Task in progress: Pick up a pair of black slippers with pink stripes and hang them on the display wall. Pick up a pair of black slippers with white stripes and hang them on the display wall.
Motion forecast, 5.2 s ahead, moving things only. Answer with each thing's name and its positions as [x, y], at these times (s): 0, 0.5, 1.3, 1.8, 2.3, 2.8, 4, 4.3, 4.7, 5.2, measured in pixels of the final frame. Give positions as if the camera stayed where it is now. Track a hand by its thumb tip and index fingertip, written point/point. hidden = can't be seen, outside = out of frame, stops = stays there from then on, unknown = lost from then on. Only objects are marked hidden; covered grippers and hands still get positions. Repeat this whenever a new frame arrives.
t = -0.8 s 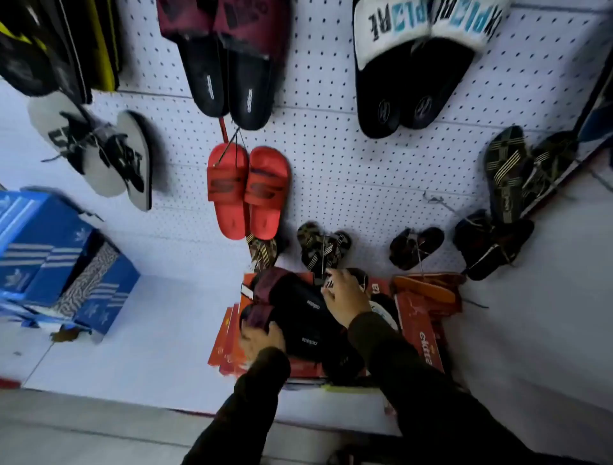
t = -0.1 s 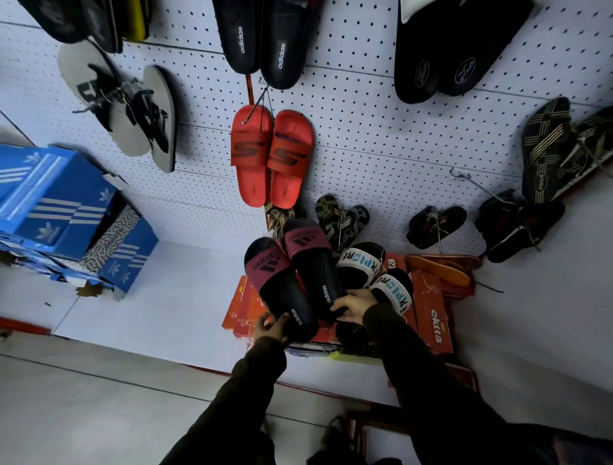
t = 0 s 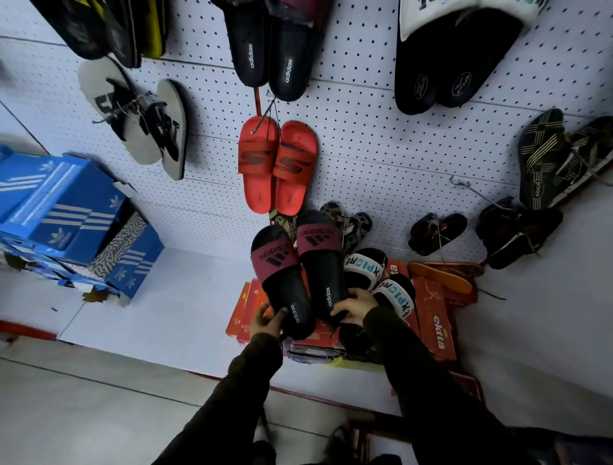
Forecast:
black Adidas slippers with pink straps (pair): [299, 272] [284, 165] outside [248, 17] [245, 12] stops
black Explore slippers with white straps (pair): [377, 295] [377, 295] [377, 295] [377, 295] [377, 295] [368, 302] [457, 131] outside [495, 16] [490, 27]
left hand: [287, 310]/[274, 304] [254, 213]/[241, 198] [196, 43]/[178, 28] [215, 84]/[202, 68] [305, 239]/[299, 230] [343, 302]/[331, 290] [406, 189]/[397, 174] [462, 81]/[446, 65] [453, 70]/[434, 64] [448, 56]/[426, 3]
right hand: [332, 316]/[336, 297] [311, 225]/[325, 193] [282, 80]/[310, 35] [278, 110]/[300, 89] [351, 255]/[358, 248] [369, 336]/[378, 333] [478, 202]/[504, 174] [558, 105]/[599, 61] [522, 98]/[547, 67] [545, 64]/[606, 12]

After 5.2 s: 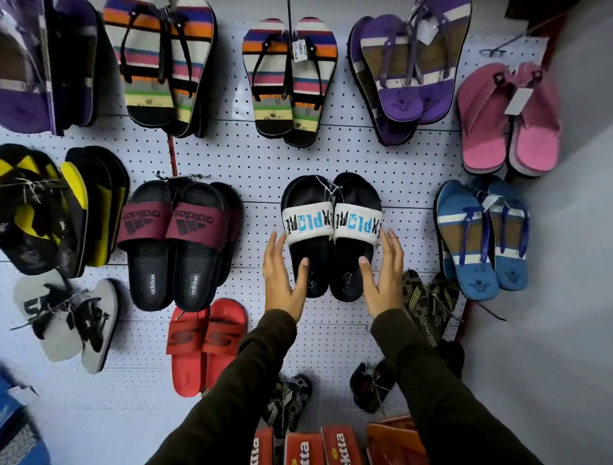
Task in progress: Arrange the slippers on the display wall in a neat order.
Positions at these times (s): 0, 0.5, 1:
black Explore slippers with white straps (pair): [331, 237] [320, 225] [282, 223]
left hand: [304, 259]/[284, 233] [324, 252]/[317, 222] [243, 237]/[233, 207]
right hand: [363, 257]/[382, 231] [347, 252]/[352, 221] [272, 241]/[280, 213]

